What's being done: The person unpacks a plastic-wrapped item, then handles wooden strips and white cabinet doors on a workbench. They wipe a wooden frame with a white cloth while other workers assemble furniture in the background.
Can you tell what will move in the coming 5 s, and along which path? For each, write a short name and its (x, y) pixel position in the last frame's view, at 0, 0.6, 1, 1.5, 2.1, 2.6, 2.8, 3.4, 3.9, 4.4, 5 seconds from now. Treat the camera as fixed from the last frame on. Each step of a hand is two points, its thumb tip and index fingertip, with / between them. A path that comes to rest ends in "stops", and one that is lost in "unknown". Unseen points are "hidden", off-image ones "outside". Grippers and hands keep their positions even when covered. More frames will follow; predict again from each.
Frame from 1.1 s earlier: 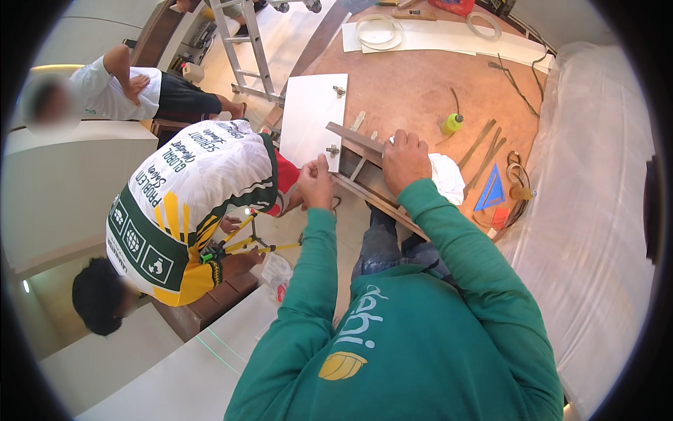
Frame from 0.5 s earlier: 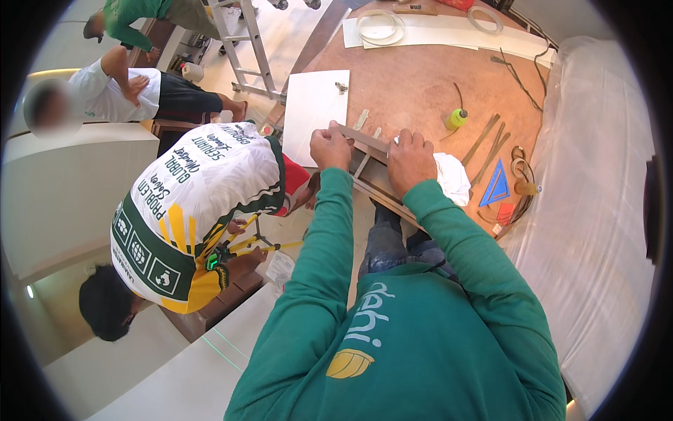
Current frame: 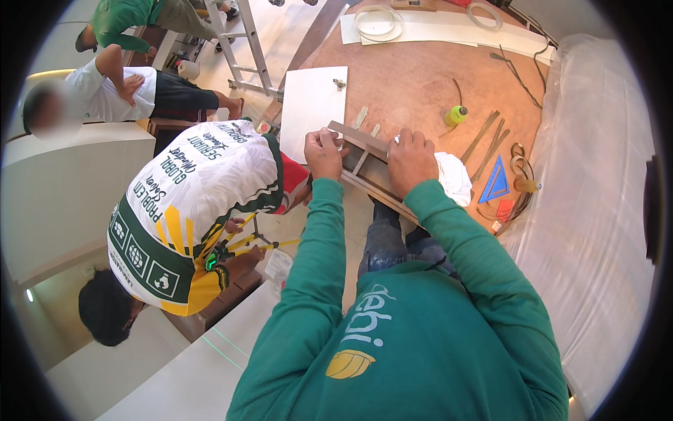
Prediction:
brown wooden frame: (367, 158) (368, 159) (369, 159) (372, 162) (372, 161) (371, 161) (371, 161) (370, 162) (375, 164) (380, 164) (380, 159)
left hand: (326, 129)/(329, 133) (330, 125)/(326, 127) (327, 119)/(324, 132) (329, 125)/(331, 136) (324, 125)/(323, 125) (335, 130)/(336, 132) (326, 133)/(332, 133) (328, 121)/(343, 130) (341, 129)/(337, 123) (336, 124)/(341, 123) (349, 127)/(339, 123)

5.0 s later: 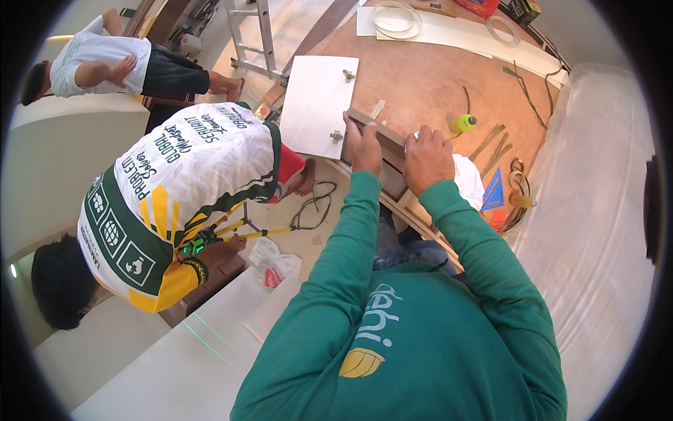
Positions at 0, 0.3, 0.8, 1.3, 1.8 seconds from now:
left hand: (359, 118)/(347, 113) (346, 111)/(352, 111) (363, 119)/(349, 112) (349, 115)/(345, 117) (362, 121)/(347, 118)

